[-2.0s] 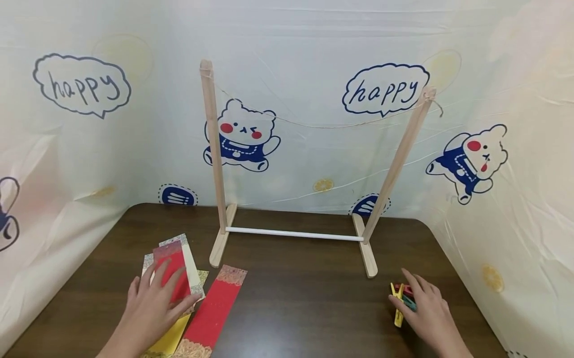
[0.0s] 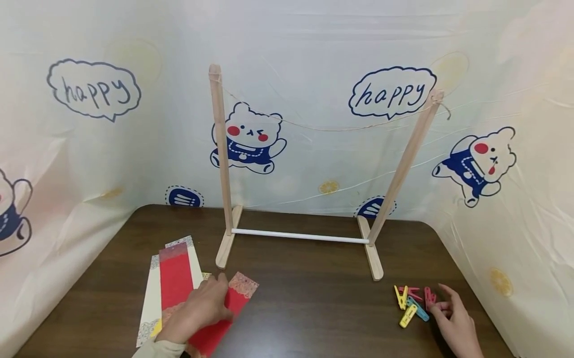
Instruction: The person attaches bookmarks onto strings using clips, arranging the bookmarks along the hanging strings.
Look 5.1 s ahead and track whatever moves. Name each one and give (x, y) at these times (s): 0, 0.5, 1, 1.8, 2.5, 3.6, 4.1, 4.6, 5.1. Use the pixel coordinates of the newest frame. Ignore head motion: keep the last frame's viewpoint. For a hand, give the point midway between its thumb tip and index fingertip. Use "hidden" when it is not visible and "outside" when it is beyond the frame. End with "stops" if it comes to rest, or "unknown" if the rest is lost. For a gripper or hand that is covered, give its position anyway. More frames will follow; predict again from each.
red bookmark with patterned ends: (224, 315) (224, 317) (224, 315) (221, 307) (223, 306) (214, 282) (213, 265) (212, 254) (211, 231)
red plastic clip: (430, 297) (429, 300) (427, 302) (437, 296) (442, 287) (406, 264) (398, 263) (396, 263) (381, 247)
left hand: (219, 301) (224, 303) (231, 294) (228, 289) (230, 289) (211, 261) (207, 247) (204, 235) (201, 214)
right hand: (428, 295) (427, 299) (421, 305) (429, 295) (432, 286) (394, 266) (389, 262) (390, 260) (376, 245)

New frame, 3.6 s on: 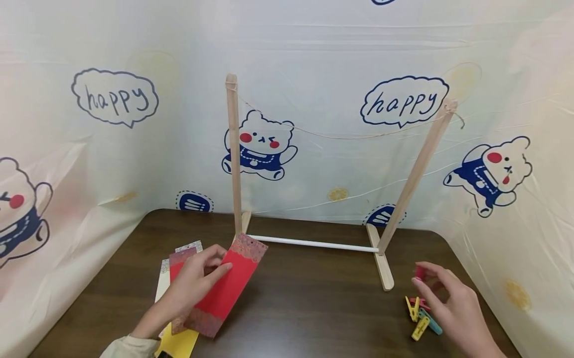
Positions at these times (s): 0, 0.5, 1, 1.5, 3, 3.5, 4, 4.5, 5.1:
red bookmark with patterned ends: (225, 286) (225, 270) (225, 259) (224, 236) (223, 171) (208, 155) (212, 144) (210, 147) (217, 146)
red plastic clip: (420, 272) (412, 272) (409, 271) (394, 255) (337, 169) (317, 149) (288, 112) (256, 88) (251, 86)
left hand: (223, 265) (219, 252) (217, 239) (214, 218) (211, 153) (198, 133) (203, 122) (203, 122) (209, 121)
right hand: (407, 274) (402, 270) (403, 268) (389, 253) (336, 167) (313, 149) (286, 105) (255, 77) (251, 74)

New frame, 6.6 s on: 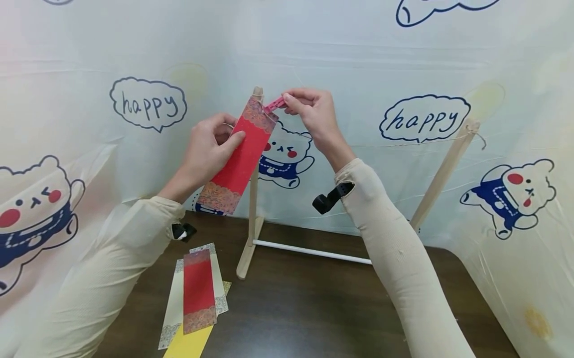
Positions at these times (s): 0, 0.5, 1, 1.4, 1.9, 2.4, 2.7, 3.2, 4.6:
red bookmark with patterned ends: (238, 156) (239, 155) (239, 156) (245, 162) (246, 159) (249, 161) (250, 162) (246, 159) (251, 153)
left hand: (235, 131) (236, 130) (235, 134) (236, 136) (233, 137) (238, 133) (239, 133) (239, 129) (224, 152)
right hand: (274, 93) (273, 93) (272, 102) (272, 106) (271, 108) (277, 107) (279, 107) (281, 105) (310, 126)

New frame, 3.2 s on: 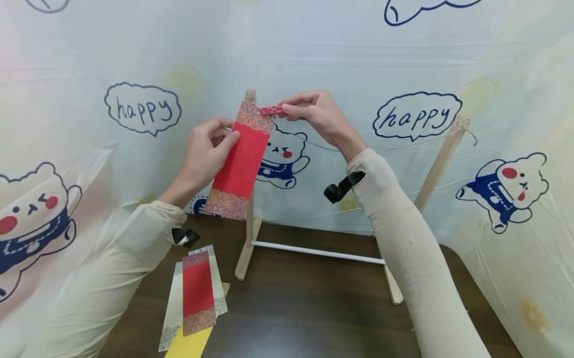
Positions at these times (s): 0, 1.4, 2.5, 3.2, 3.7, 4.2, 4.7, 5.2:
left hand: (232, 131) (217, 154) (205, 206) (201, 235) (198, 254) (190, 275) (178, 284) (175, 287)
right hand: (273, 106) (302, 126) (357, 217) (383, 255) (404, 279) (418, 301) (432, 315) (430, 322)

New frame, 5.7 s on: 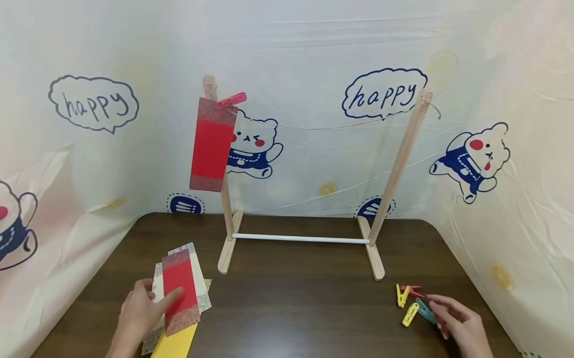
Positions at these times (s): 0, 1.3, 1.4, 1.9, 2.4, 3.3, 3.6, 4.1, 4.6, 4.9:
red bookmark with patterned ends: (180, 291) (179, 294) (179, 293) (176, 293) (174, 293) (177, 285) (178, 280) (192, 277) (215, 270) (234, 269)
blue plastic clip: (426, 312) (422, 311) (421, 311) (422, 313) (423, 313) (424, 313) (425, 312) (431, 303) (440, 299) (437, 296)
left hand: (155, 286) (168, 276) (167, 277) (159, 284) (166, 277) (165, 272) (165, 266) (181, 263) (204, 259) (221, 258)
right hand: (421, 299) (419, 305) (419, 305) (418, 306) (417, 307) (415, 313) (415, 312) (425, 301) (433, 298) (426, 290)

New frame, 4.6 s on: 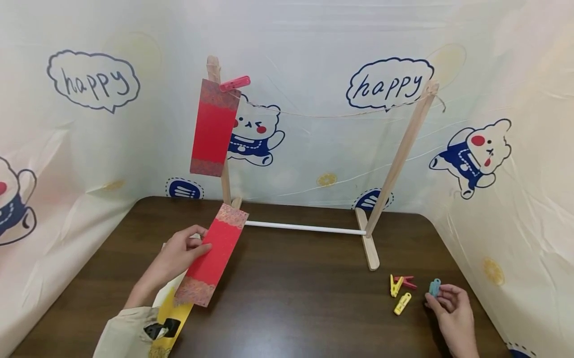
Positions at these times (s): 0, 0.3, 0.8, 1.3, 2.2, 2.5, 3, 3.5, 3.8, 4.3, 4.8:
red bookmark with patterned ends: (213, 256) (233, 255) (238, 245) (237, 231) (239, 209) (240, 200) (243, 184) (248, 173) (248, 171) (251, 158) (253, 156)
blue plastic clip: (434, 289) (430, 286) (424, 281) (406, 258) (368, 231) (366, 218) (355, 201) (343, 181) (341, 165) (316, 127) (292, 101)
left hand: (203, 245) (220, 244) (225, 236) (222, 224) (223, 204) (224, 195) (228, 179) (234, 168) (234, 164) (234, 154) (238, 150)
right hand: (426, 290) (419, 282) (414, 276) (394, 261) (361, 238) (358, 219) (350, 204) (337, 185) (335, 168) (309, 129) (285, 98)

